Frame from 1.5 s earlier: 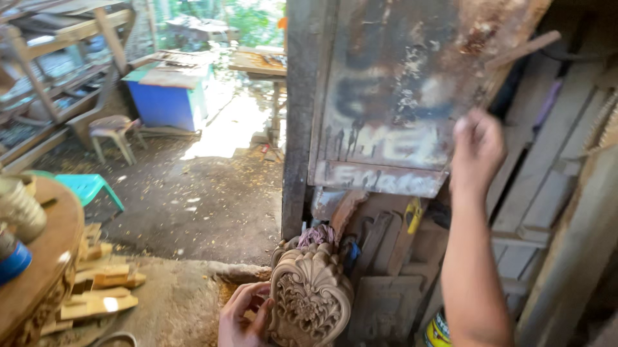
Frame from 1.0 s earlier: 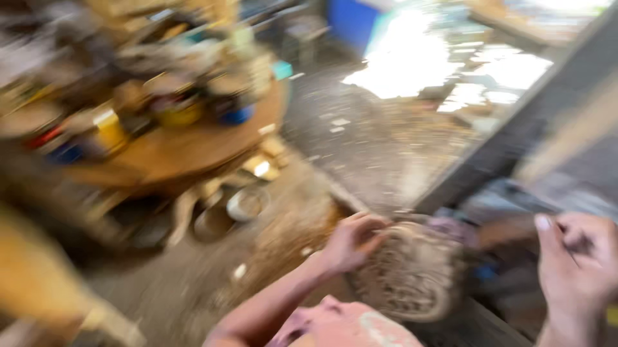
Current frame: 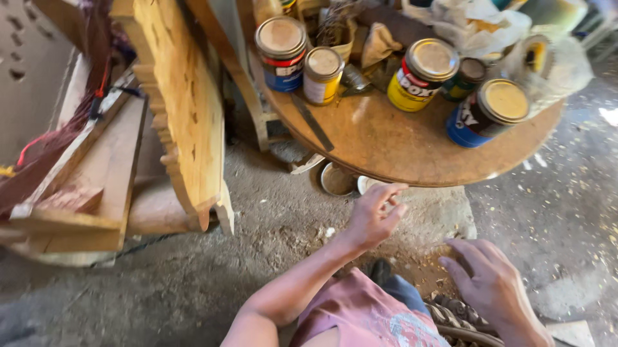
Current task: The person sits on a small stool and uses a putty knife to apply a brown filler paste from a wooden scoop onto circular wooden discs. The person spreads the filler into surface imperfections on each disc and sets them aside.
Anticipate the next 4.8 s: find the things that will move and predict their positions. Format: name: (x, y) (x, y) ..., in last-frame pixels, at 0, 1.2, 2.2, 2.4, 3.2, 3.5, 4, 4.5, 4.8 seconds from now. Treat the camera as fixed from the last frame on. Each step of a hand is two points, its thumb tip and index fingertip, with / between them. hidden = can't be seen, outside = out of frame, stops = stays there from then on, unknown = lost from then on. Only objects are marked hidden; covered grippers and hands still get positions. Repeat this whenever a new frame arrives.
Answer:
left hand: (403, 208)/(404, 187) (397, 144)/(399, 138) (507, 159)/(505, 155) (497, 165)/(495, 162) (596, 62)/(598, 46) (584, 53)/(580, 43) stops
right hand: (445, 262)/(449, 241) (453, 182)/(456, 169) (566, 179)/(569, 169) (569, 180)/(570, 169) (613, 40)/(611, 31) outside outside outside outside

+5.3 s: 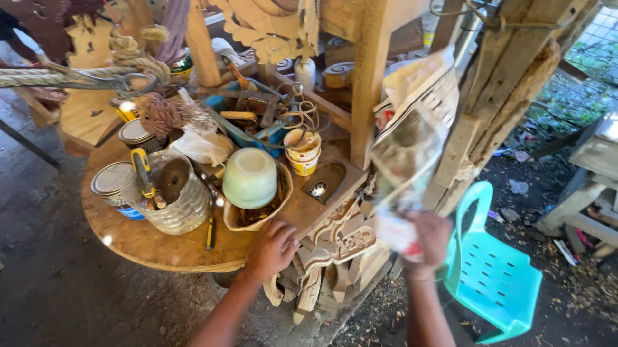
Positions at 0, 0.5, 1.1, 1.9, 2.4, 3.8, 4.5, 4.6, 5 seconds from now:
large calendar sheet: (410, 145) (406, 147) (440, 141) (398, 178) (398, 195) (414, 172) (419, 101) (415, 85) (420, 66)
torn calendar piece printed 2026: hidden hidden hidden hidden hidden (292, 96) (277, 225) (327, 246) (259, 294)
left hand: (296, 240)/(294, 229) (370, 153)/(370, 148) (458, 234)/(465, 192) (330, 243)/(323, 250) (341, 253)/(338, 263) (259, 63)/(258, 68) (279, 173)/(264, 148) (344, 200)/(325, 158) (243, 269)/(240, 263)
right hand: (401, 227)/(411, 216) (375, 243)/(389, 225) (499, 175)/(493, 176) (516, 207)/(510, 220) (445, 262)/(493, 246) (372, 160)/(380, 155) (489, 99)/(504, 78) (494, 57)/(522, 28) (397, 47)/(401, 24)

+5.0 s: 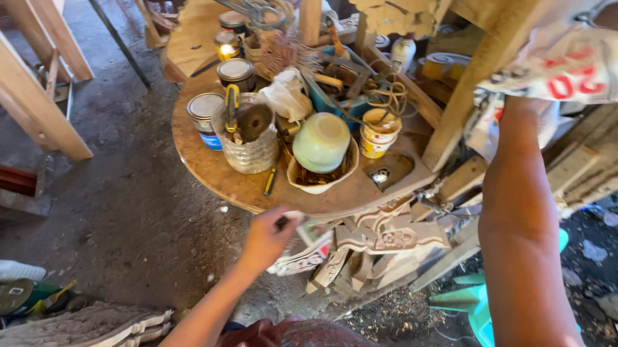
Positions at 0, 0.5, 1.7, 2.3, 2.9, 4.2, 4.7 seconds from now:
large calendar sheet: (550, 75) (475, 136) hidden hidden hidden hidden hidden
torn calendar piece printed 2026: (304, 249) (269, 232) (66, 133) (14, 114) outside outside outside
left hand: (297, 221)/(296, 215) (249, 212)/(250, 207) (43, 136)/(41, 144) outside outside outside outside
right hand: (531, 46)/(547, 21) (481, 169)/(491, 156) (86, 145)/(91, 148) (48, 115)/(55, 117) outside outside outside

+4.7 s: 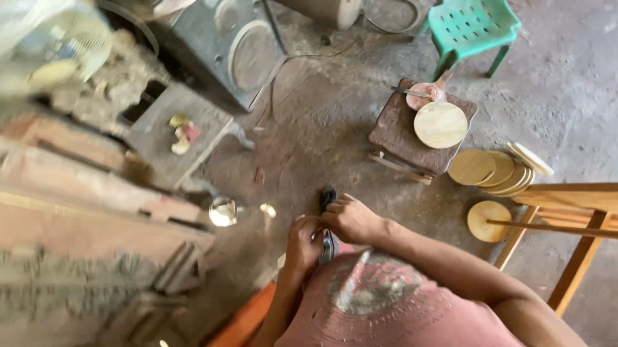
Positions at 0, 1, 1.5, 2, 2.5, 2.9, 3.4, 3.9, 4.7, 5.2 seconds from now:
torn calendar piece printed 2026: (327, 246) outside (459, 46) (422, 53) (430, 94) (484, 53) (395, 91) (447, 68) (465, 37) (467, 45)
small green plastic stool: (471, 27) (471, 27) (471, 27) (473, 5) (505, 12) (470, 16) (447, 27) (433, 49) stops
left hand: (320, 228)/(322, 222) outside (430, 30)/(446, 38) (437, 29)/(437, 42) (443, 43)/(444, 49) outside (424, 44)/(431, 47) (433, 31)/(432, 37) (455, 45)/(455, 45) (453, 59)/(454, 62)
right hand: (331, 229)/(329, 223) outside/(430, 2) (439, 46)/(437, 49) (403, 54)/(400, 57) (408, 102)/(407, 103) (472, 22)/(468, 24) (379, 85)/(377, 85) (432, 54)/(434, 53) (452, 39)/(458, 40) (455, 58)/(458, 58)

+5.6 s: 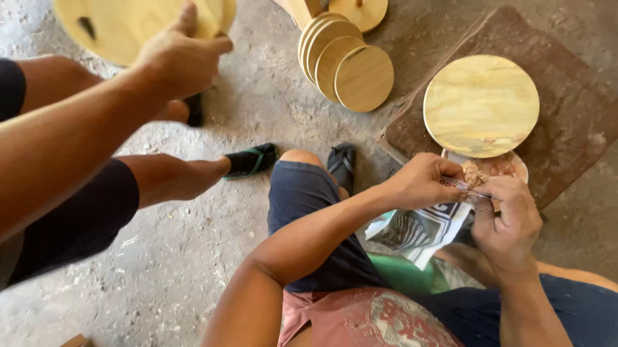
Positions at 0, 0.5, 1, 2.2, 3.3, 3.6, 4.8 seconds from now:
torn calendar piece printed 2026: (423, 224) (422, 226) (412, 223) (403, 222) (435, 190) (468, 205) (446, 245)
small striped paper scrap: hidden hidden (518, 150) (486, 143) stops
left hand: (463, 199)/(457, 193) (462, 198)/(460, 192) (448, 181)/(446, 173) (446, 183)/(446, 175) (445, 162)/(444, 164) (453, 159)/(448, 152) (470, 213)/(471, 197)
right hand: (473, 186)/(484, 189) (476, 190)/(484, 188) (515, 154)/(517, 150) (491, 148)/(505, 133) (456, 208)/(465, 199) (512, 197)/(516, 196) (490, 207)/(494, 206)

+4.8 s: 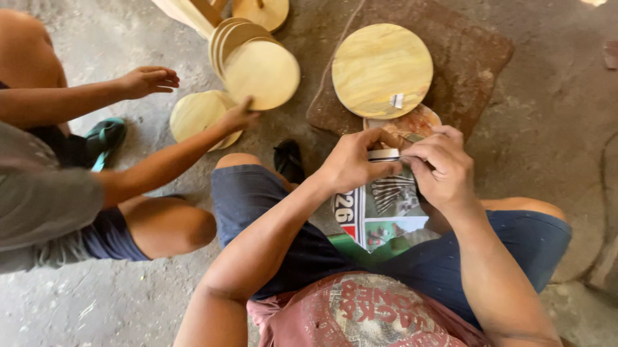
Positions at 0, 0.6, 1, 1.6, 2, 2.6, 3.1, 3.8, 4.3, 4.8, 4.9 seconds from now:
torn calendar piece printed 2026: (381, 202) (384, 201) (372, 193) (372, 191) (371, 193) (369, 192) (366, 193) (352, 188) (380, 170) (378, 184) (378, 182)
small striped paper scrap: hidden (421, 144) (432, 94) (423, 93) stops
left hand: (394, 166)/(392, 151) (391, 163)/(390, 161) (385, 154)/(383, 149) (385, 156)/(379, 153) (385, 157)/(380, 153) (384, 157)/(380, 152) (380, 156)/(374, 154) (358, 158)/(359, 153) (358, 144)/(355, 142) (371, 172)/(369, 149) (377, 171)/(378, 158)
right hand: (407, 155)/(408, 153) (425, 141)/(428, 140) (436, 90)/(437, 90) (427, 91)/(432, 93) (427, 90)/(432, 95) (426, 88)/(434, 95) (401, 118)/(422, 90) (390, 183)/(391, 165) (416, 155)/(420, 149) (400, 166)/(400, 158) (398, 166)/(399, 158)

